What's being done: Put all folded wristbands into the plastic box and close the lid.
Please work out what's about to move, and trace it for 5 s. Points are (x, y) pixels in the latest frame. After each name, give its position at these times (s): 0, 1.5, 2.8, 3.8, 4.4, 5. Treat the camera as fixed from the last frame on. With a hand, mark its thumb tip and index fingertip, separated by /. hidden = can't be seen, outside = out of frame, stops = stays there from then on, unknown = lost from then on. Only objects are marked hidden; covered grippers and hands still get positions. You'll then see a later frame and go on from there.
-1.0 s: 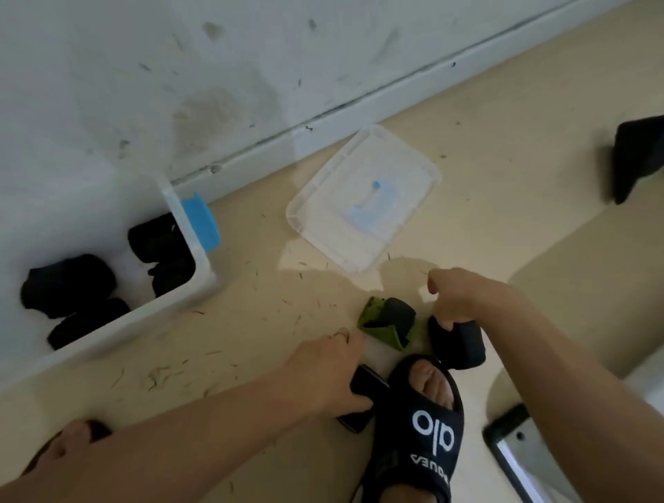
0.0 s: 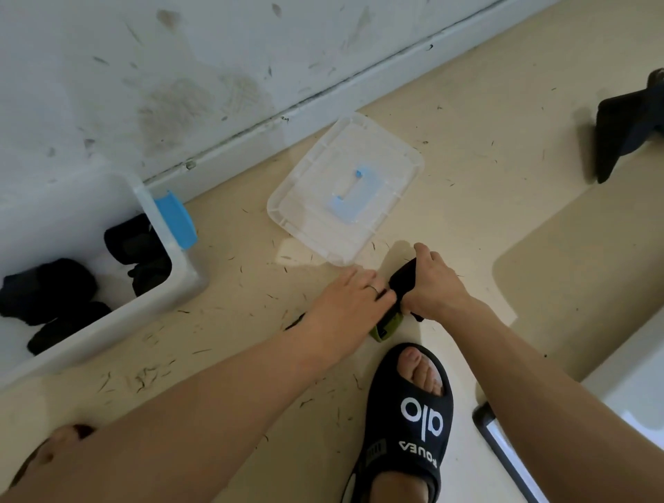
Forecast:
green and black folded wristband: (387, 323) (13, 274) outside stops
black folded wristband: (406, 284) (93, 239) (46, 220) (72, 228) stops
black folded wristband with grey edge: hidden (287, 352) (287, 352) (96, 217) (102, 280) (128, 276)
left hand: (362, 315)/(392, 284) (18, 308)/outside (108, 275)/(92, 222) (137, 257)/(91, 235) (128, 282)/(115, 271) (250, 246)/(245, 230)
right hand: (407, 304)/(415, 254) (130, 261)/(84, 210) (163, 206)/(151, 169) (115, 234)/(119, 209) (118, 270)/(121, 266) (291, 253)/(304, 237)

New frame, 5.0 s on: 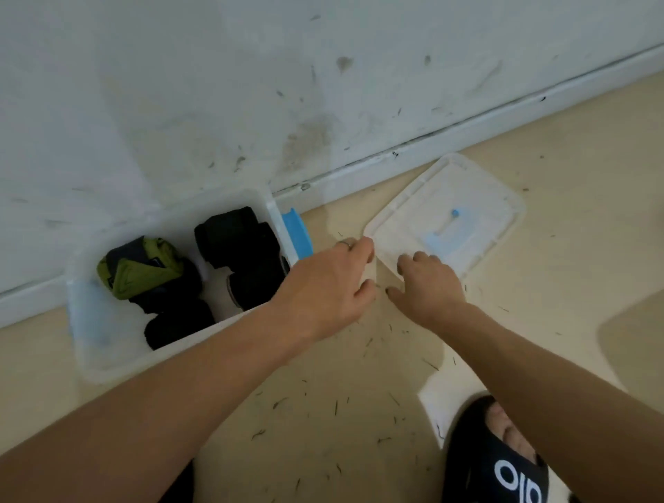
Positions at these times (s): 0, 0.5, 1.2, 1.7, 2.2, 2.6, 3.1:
clear plastic lid with blue handle: (446, 220) (443, 222) (390, 94) (172, 263) (199, 267) (206, 272) (207, 274)
left hand: (375, 273)/(368, 256) (373, 278)/(374, 262) (253, 139)/(220, 147) (46, 242)/(14, 259) (79, 284)/(64, 259) (83, 280)/(65, 259) (83, 282)/(73, 291)
right hand: (388, 282)/(401, 268) (426, 291)/(415, 284) outside (276, 209)/(284, 216) (271, 225)/(289, 227) (280, 232)/(290, 231) (279, 227)/(298, 203)

